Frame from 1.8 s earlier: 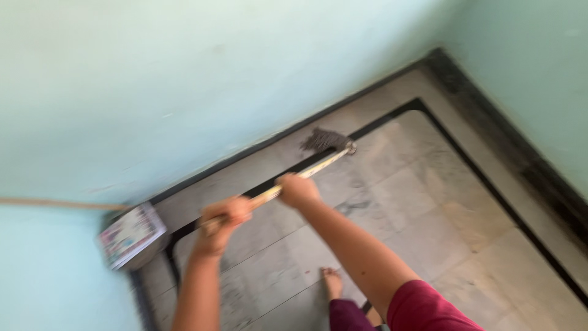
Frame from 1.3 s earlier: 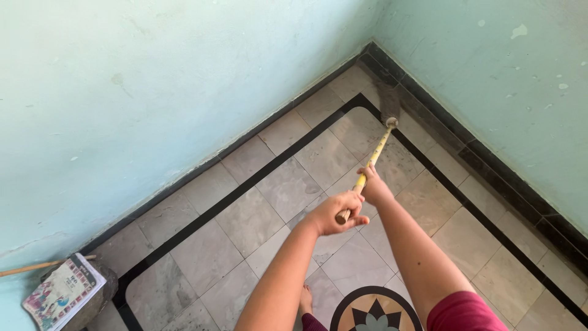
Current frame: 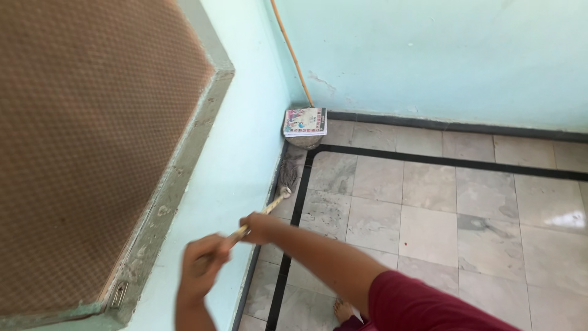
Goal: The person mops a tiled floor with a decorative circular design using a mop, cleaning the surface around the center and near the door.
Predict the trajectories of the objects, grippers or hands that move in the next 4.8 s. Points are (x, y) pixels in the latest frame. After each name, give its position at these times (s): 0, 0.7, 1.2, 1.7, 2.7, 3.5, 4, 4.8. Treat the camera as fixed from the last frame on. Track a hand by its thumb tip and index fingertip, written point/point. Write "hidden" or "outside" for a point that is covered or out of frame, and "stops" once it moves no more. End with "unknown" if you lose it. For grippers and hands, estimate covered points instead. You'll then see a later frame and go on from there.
string mop with yellow handle: (270, 207) (483, 179) outside outside (394, 233) outside outside outside
left hand: (230, 245)/(227, 257) (440, 158)/(414, 172) outside outside (283, 210)/(279, 234) outside outside outside
right hand: (240, 239)/(243, 230) (423, 186)/(414, 180) outside outside (345, 239)/(332, 221) outside outside outside

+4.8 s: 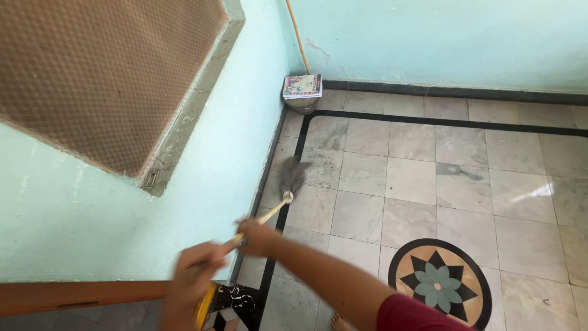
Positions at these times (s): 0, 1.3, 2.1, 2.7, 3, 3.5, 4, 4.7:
string mop with yellow handle: (268, 216) outside (501, 217) (517, 213) outside outside outside (470, 217)
left hand: (223, 254)/(221, 267) outside (428, 205)/(424, 206) (446, 227)/(443, 228) outside/(586, 248) outside outside (383, 177)/(372, 187)
right hand: (240, 252)/(239, 243) outside (426, 210)/(428, 203) (451, 223)/(451, 215) (563, 246)/(570, 241) outside outside (405, 208)/(407, 195)

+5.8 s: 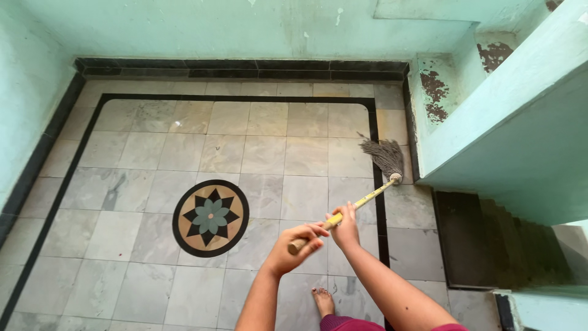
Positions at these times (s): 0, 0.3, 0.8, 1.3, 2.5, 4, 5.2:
string mop with yellow handle: (367, 199) (310, 204) (159, 291) outside (321, 315) outside outside
left hand: (323, 243)/(315, 247) (259, 264)/(250, 273) outside outside outside outside outside
right hand: (327, 216)/(335, 213) (275, 223)/(283, 220) (141, 329)/(144, 314) outside (283, 328)/(291, 320) outside outside

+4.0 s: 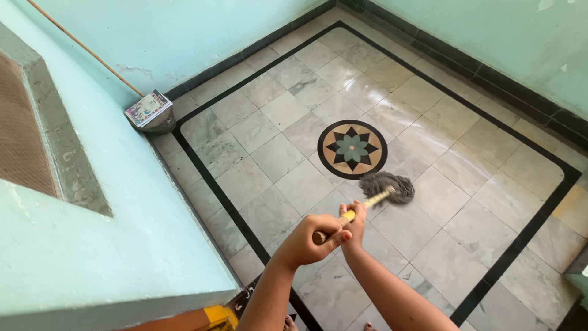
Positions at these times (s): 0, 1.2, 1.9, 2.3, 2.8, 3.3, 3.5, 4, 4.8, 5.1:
string mop with yellow handle: (372, 201) (360, 214) outside (391, 276) (338, 281) outside outside outside outside outside
left hand: (348, 234)/(328, 242) (327, 259)/(311, 265) outside (324, 300)/(322, 306) (249, 273)/(238, 292) (387, 306)/(377, 313) outside outside outside outside
right hand: (341, 207)/(346, 211) (332, 231)/(335, 224) (458, 318)/(467, 330) (334, 256)/(340, 257) (277, 257)/(286, 254) (370, 281)/(376, 280) (421, 309)/(427, 309) outside (288, 305)/(297, 303) (267, 310)/(276, 306)

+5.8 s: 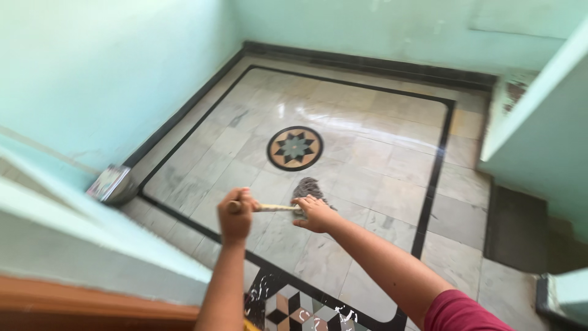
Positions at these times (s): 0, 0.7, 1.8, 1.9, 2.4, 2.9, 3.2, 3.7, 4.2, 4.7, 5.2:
string mop with yellow handle: (283, 208) (271, 150) (331, 129) (333, 127) (334, 127) (326, 112) (332, 73) (342, 102) (344, 106) stops
left hand: (245, 192)/(253, 192) (246, 108)/(223, 72) (314, 71)/(294, 37) (315, 71)/(296, 34) (320, 74)/(315, 52) (275, 41)/(281, 39) (294, 16)/(308, 33) (328, 90)/(315, 57) (336, 96)/(314, 66) stops
right hand: (295, 225)/(293, 203) (308, 98)/(326, 54) (367, 83)/(377, 43) (368, 81)/(379, 42) (374, 68)/(386, 27) (373, 71)/(385, 31) (371, 63)/(385, 22) (372, 62)/(387, 22) (372, 77)/(386, 38) (375, 77)/(387, 39) (371, 81)/(384, 42)

